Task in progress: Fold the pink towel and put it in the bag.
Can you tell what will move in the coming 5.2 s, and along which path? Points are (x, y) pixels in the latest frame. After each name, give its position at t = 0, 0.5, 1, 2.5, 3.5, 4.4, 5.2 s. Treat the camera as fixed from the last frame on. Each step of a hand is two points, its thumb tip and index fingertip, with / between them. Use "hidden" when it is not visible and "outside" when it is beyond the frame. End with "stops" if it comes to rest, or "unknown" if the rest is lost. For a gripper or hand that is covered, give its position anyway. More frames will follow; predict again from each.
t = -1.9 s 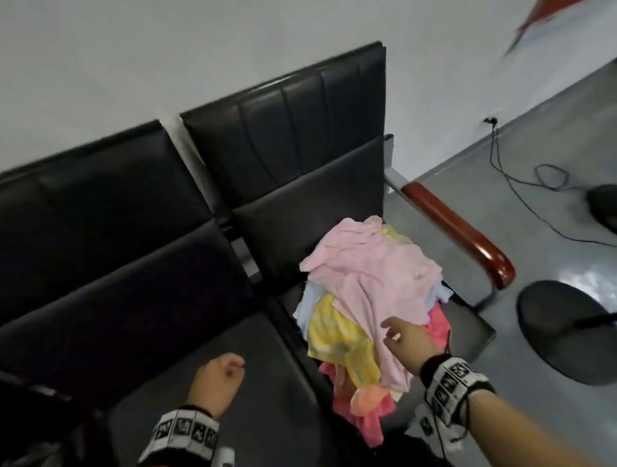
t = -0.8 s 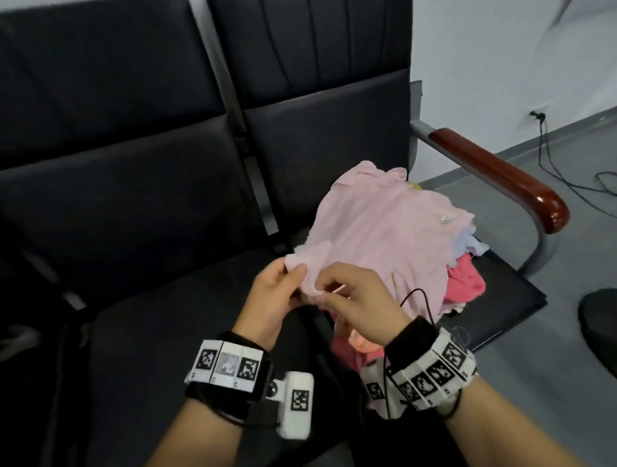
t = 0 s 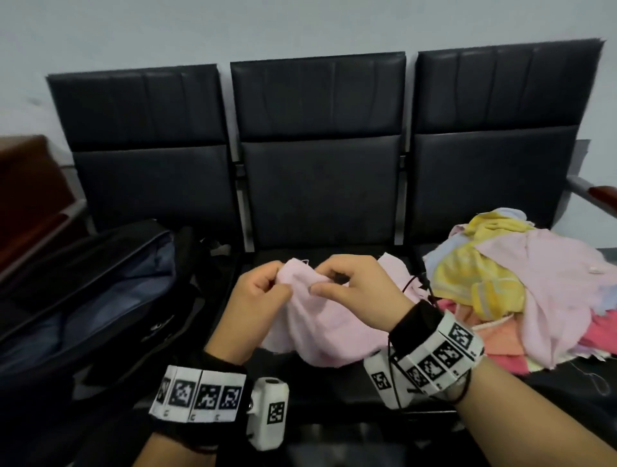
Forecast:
pink towel: (333, 320) (315, 332) (285, 307) (292, 338) (311, 339) (300, 344) (267, 299)
left hand: (287, 293)/(290, 294) (267, 285)/(267, 288) (154, 268)/(156, 272) (194, 261)/(195, 266) (306, 290)/(309, 276) (309, 289)/(320, 282) (174, 232)/(192, 216)
right hand: (310, 287)/(313, 286) (295, 312)/(304, 318) (353, 292)/(361, 295) (371, 321)/(375, 325) (317, 295)/(314, 300) (309, 296)/(307, 292) (374, 273)/(378, 270)

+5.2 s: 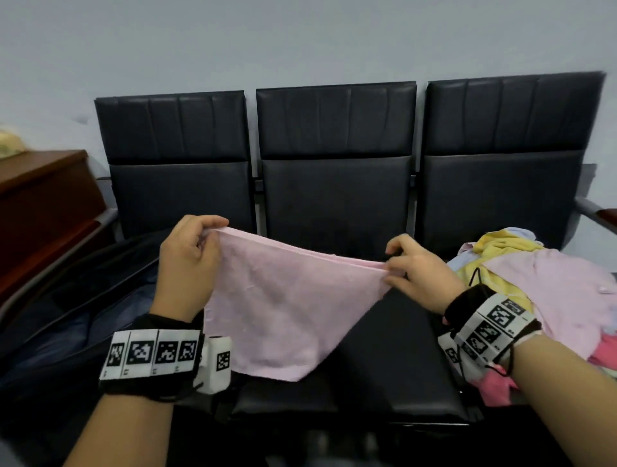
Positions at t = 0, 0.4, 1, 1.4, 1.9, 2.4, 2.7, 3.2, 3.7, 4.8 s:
pink towel: (284, 300) (305, 278) (330, 273) (331, 254) (332, 356) (333, 351) (334, 358) (336, 354) (319, 346) (310, 345)
left hand: (209, 235)/(225, 222) (186, 226)/(203, 211) (239, 218)/(251, 211) (243, 241)/(256, 237) (253, 339)/(261, 339) (265, 319)/(276, 316) (270, 327)/(270, 316) (272, 348)/(277, 345) (297, 328)/(302, 335) (296, 359)/(307, 359)
right hand: (383, 280)/(387, 278) (411, 233)/(410, 232) (405, 211)/(403, 211) (413, 239)/(411, 241) (402, 327)/(403, 327) (389, 310)/(386, 311) (387, 322)/(390, 315) (384, 335)/(394, 340) (327, 314)/(328, 315) (334, 390)/(319, 377)

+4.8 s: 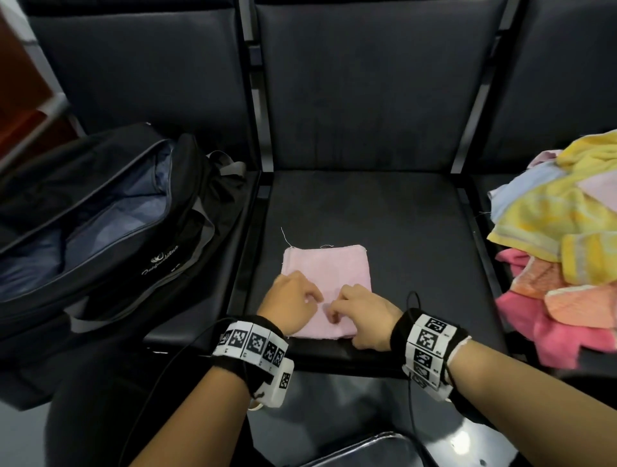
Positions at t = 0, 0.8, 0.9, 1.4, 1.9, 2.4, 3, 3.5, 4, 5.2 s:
pink towel: (326, 284) (327, 279) (326, 279) (328, 276) (332, 274) (328, 278) (191, 227) (114, 191) (151, 220) hidden
left hand: (308, 301)/(322, 300) (324, 341)/(322, 305) (322, 324)/(321, 299) (312, 300)/(313, 294) (295, 266)/(292, 271) (292, 282)/(289, 270) (198, 223)/(204, 191) (89, 175)/(100, 177) (146, 221)/(148, 218) (174, 179)/(177, 177)
right hand: (354, 338)/(336, 322) (352, 318)/(337, 313) (352, 313)/(337, 306) (361, 297)/(354, 294) (360, 265)/(366, 246) (352, 264)/(355, 255) (186, 185)/(160, 167) (172, 136)/(168, 115) (177, 148)/(180, 144) (182, 127)/(168, 118)

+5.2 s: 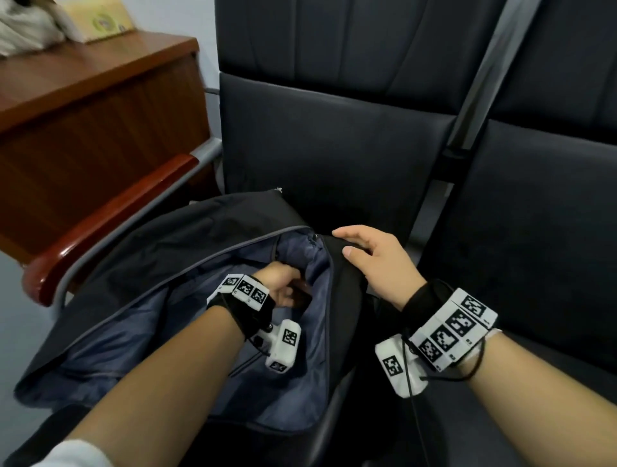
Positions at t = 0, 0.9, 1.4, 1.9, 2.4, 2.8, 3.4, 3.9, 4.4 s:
left hand: (300, 279)/(305, 281) outside outside unknown
right hand: (344, 250)/(332, 234) outside outside unknown

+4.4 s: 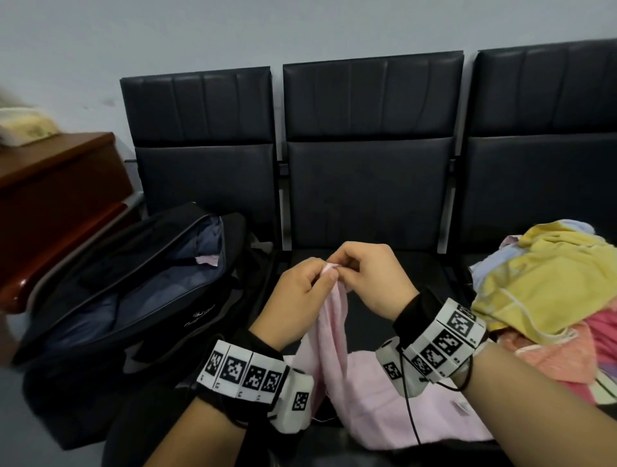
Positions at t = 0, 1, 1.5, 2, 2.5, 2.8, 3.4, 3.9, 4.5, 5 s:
pink towel: (371, 390) (351, 297) (347, 309) (350, 326) (354, 295) (352, 295) (348, 313) (358, 320) (368, 331) (349, 323)
left hand: (332, 269)/(336, 281) (261, 262)/(268, 269) (309, 260)/(319, 263) (341, 274)/(350, 271) (272, 280)/(280, 286) (256, 281)/(266, 275) (247, 290)/(259, 292) (324, 279)/(342, 284) (377, 292)/(357, 296) (318, 274)/(332, 278)
right hand: (328, 267)/(327, 268) (444, 207)/(441, 212) (374, 254)/(369, 247) (362, 258)/(361, 263) (402, 233)/(400, 240) (409, 230)/(407, 238) (408, 261)/(404, 243) (373, 266)/(362, 259) (356, 282)/(347, 260) (348, 305)/(357, 303)

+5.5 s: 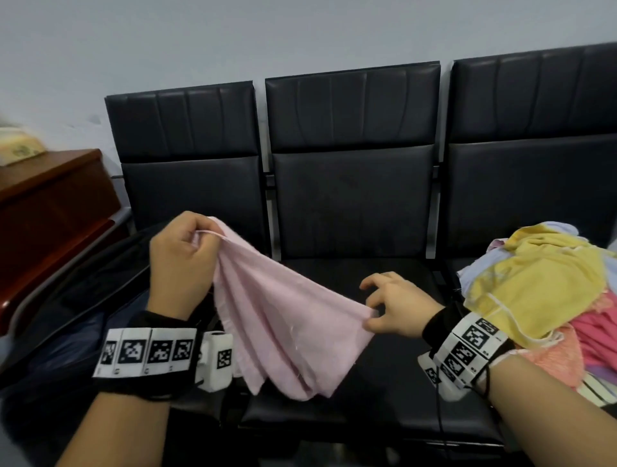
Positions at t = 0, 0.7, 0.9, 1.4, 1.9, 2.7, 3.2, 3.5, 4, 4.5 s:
pink towel: (284, 318) (307, 302) (322, 318) (335, 345) (338, 239) (351, 367) (356, 376) (356, 380) (337, 345) (338, 347)
left hand: (207, 238)/(220, 236) (189, 252)/(199, 247) (196, 255)/(200, 249) (239, 272)/(243, 270) (242, 228)/(247, 224) (266, 333)/(270, 332) (289, 326)/(291, 326) (291, 341)/(292, 329) (271, 328)/(261, 312) (277, 359)/(271, 348)
right hand: (366, 326)/(383, 328) (422, 237)/(421, 237) (457, 236)/(457, 234) (436, 245)/(433, 247) (435, 211)/(434, 211) (437, 317)/(437, 324) (434, 342)/(434, 345) (431, 351)/(426, 348) (408, 325)/(410, 317) (404, 359)/(416, 357)

